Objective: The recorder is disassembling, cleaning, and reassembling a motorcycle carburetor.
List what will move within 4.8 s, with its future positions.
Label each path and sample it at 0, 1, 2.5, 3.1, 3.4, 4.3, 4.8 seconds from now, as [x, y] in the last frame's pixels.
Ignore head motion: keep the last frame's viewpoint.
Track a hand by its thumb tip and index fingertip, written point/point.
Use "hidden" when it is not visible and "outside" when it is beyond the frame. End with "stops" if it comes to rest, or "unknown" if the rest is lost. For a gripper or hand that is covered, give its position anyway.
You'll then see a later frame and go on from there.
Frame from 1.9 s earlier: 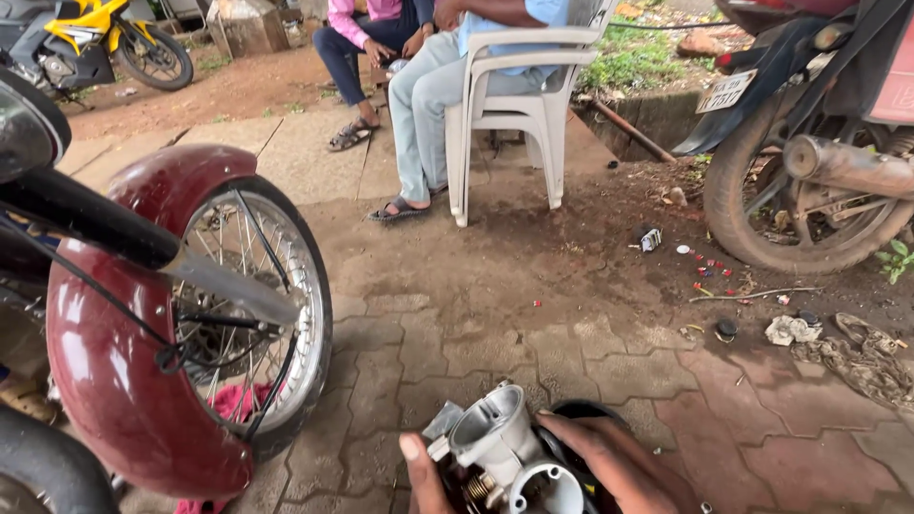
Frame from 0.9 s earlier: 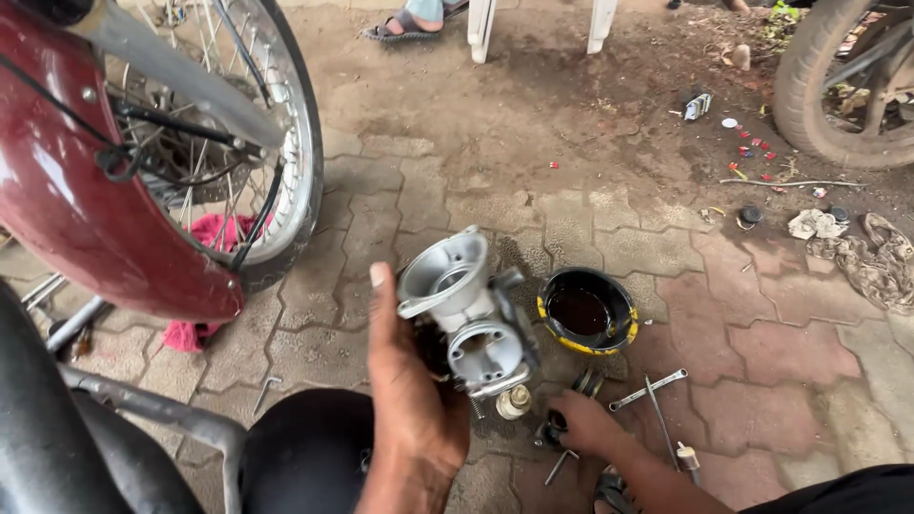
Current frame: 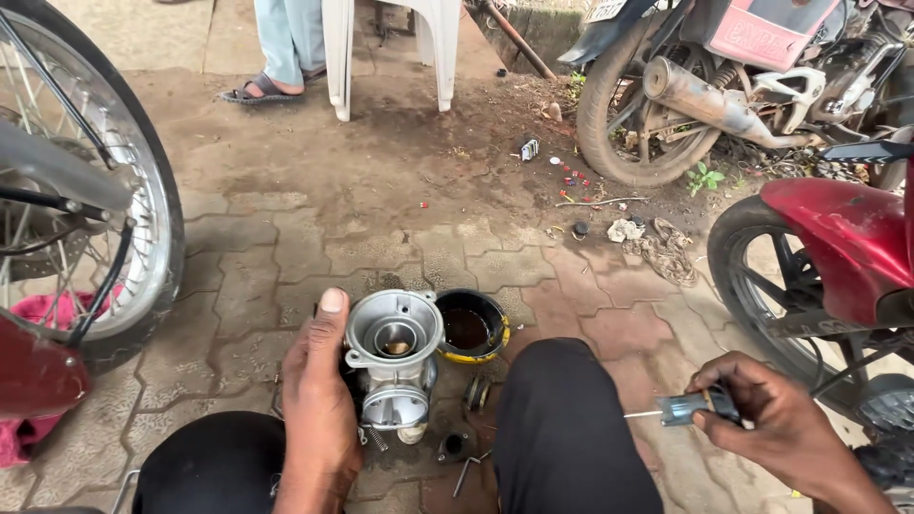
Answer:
silver carburetor body: [393, 357] [467, 401] [490, 359] [497, 366] [498, 362] [520, 368] [534, 372]
carburetor slide with black diaphragm: [700, 407] [630, 322] [539, 325] [557, 345] [559, 349] [583, 373] [582, 386]
left hand: [324, 298]/[365, 315] [399, 321]/[443, 350] [431, 320]/[468, 319] [444, 325]/[472, 340] [444, 325]/[475, 334] [472, 348]/[484, 343] [497, 365]/[501, 361]
right hand: [690, 434]/[691, 398] [614, 372]/[637, 199] [498, 332]/[552, 267] [518, 360]/[548, 309] [529, 387]/[563, 300] [557, 393]/[577, 374] [564, 433]/[580, 393]

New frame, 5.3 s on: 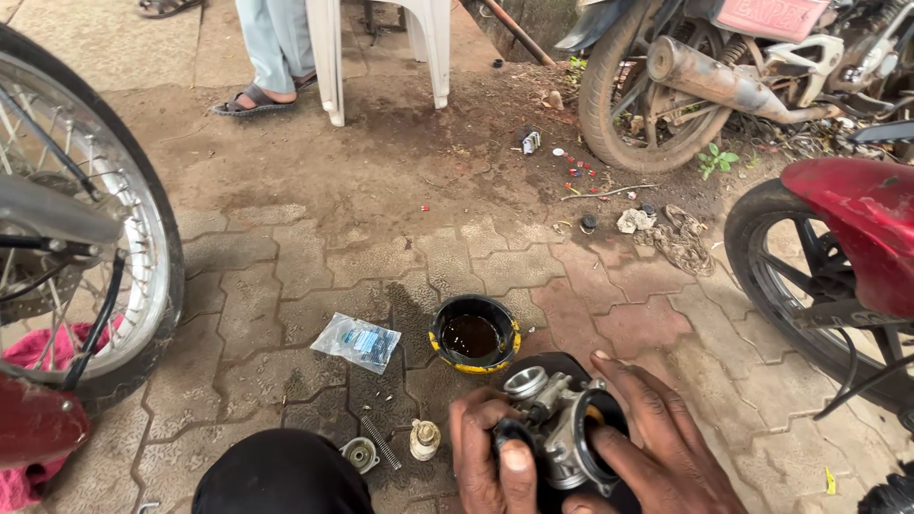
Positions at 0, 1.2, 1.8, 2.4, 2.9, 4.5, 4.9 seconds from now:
silver carburetor body: [557, 425] [525, 429] [528, 419] [526, 420] [534, 424] [540, 426] [513, 412]
carburetor slide with black diaphragm: [597, 431] [556, 445] [553, 430] [553, 428] [565, 435] [572, 439] [535, 413]
left hand: [512, 440]/[514, 413] [529, 450]/[484, 423] [531, 446]/[484, 403] [534, 445]/[484, 402] [538, 450]/[492, 415] [541, 447]/[500, 418] [484, 427]/[465, 395]
right hand: [571, 493]/[584, 430] [591, 405]/[578, 404] [605, 449]/[581, 394] [600, 460]/[593, 390] [568, 387]/[543, 366] [575, 443]/[548, 411] [638, 381]/[626, 349]

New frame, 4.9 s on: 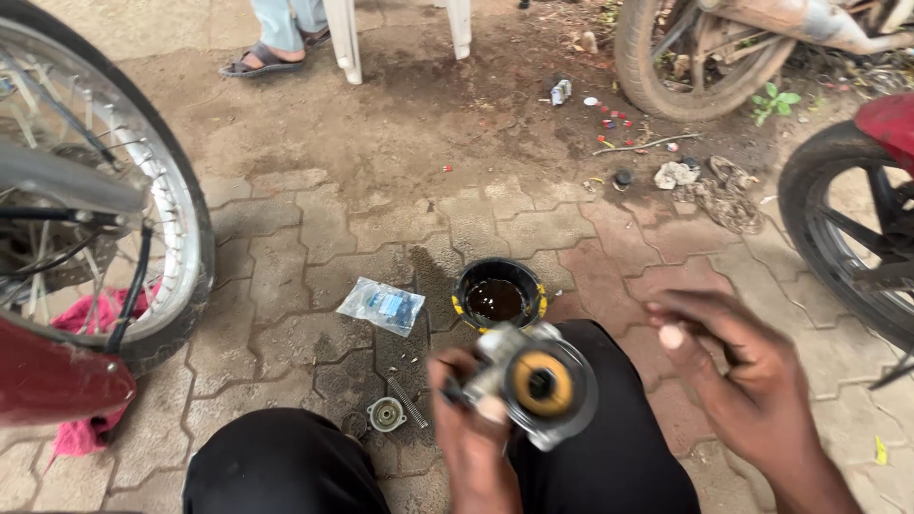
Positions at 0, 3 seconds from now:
round grey carburetor cap: [386, 414] [567, 225]
right hand: [656, 351]/[645, 318] [579, 245]/[568, 224]

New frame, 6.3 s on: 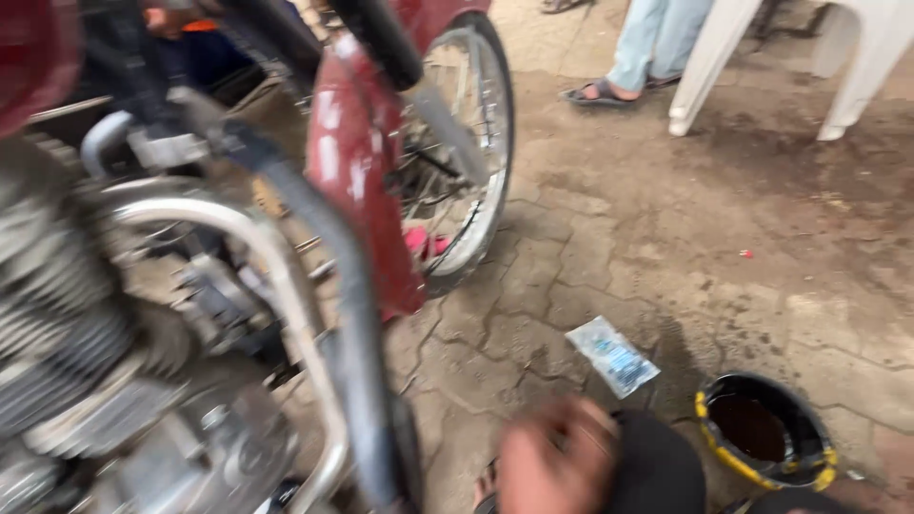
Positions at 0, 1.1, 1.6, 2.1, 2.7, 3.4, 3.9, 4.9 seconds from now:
round grey carburetor cap: hidden hidden hidden outside [729, 501] [767, 505] outside outside

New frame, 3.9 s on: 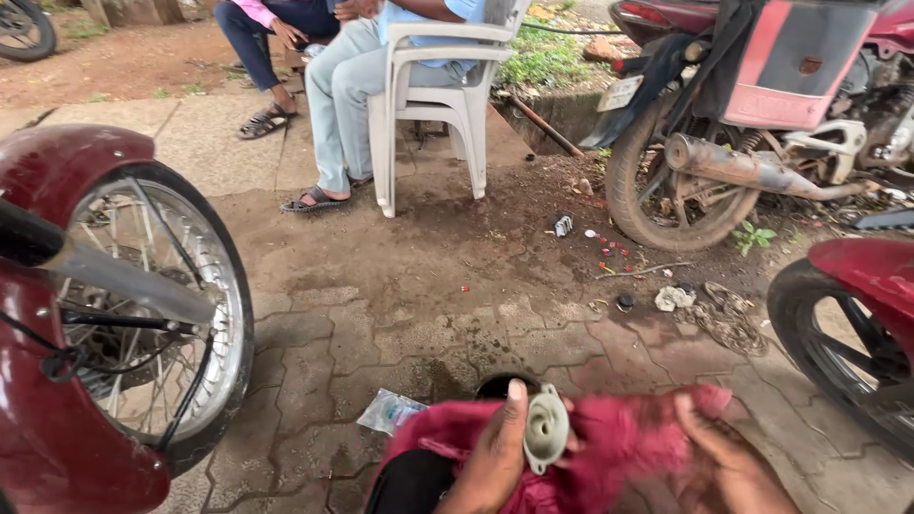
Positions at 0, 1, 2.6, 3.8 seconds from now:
round grey carburetor cap: [544, 428] [620, 409] hidden [505, 427]
dark pink cleaning rag: [600, 443] [734, 418] [578, 419] [521, 416]
left hand: [509, 386]/[566, 412] [564, 353]/[654, 392] unknown
right hand: [682, 395]/[656, 399] [774, 391]/[742, 365] [529, 424]/[536, 396] [531, 489]/[508, 459]

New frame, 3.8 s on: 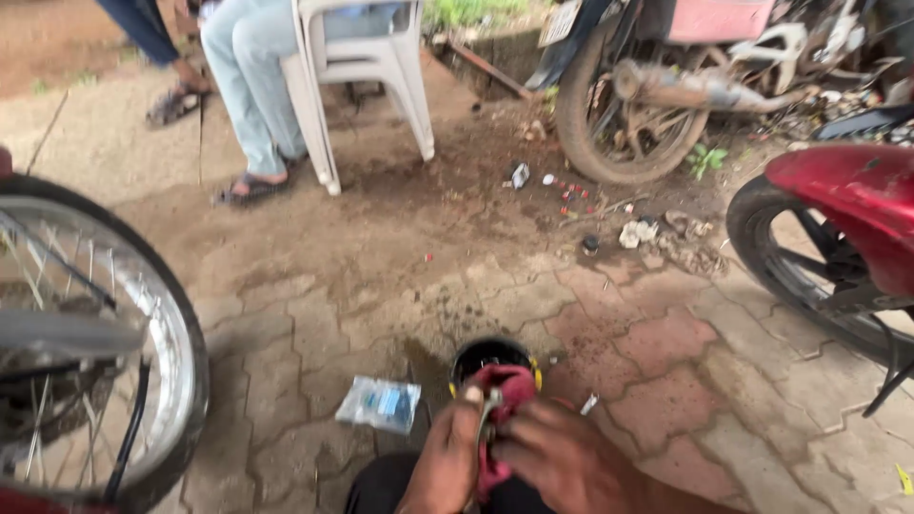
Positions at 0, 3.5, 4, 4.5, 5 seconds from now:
round grey carburetor cap: [488, 417] hidden outside outside outside
long metal coil spring: hidden [466, 383] [735, 393] outside hidden
dark pink cleaning rag: [504, 407] hidden outside stops
right hand: [523, 484]/[495, 457] [448, 368]/[447, 352] [719, 426]/[705, 380] outside outside

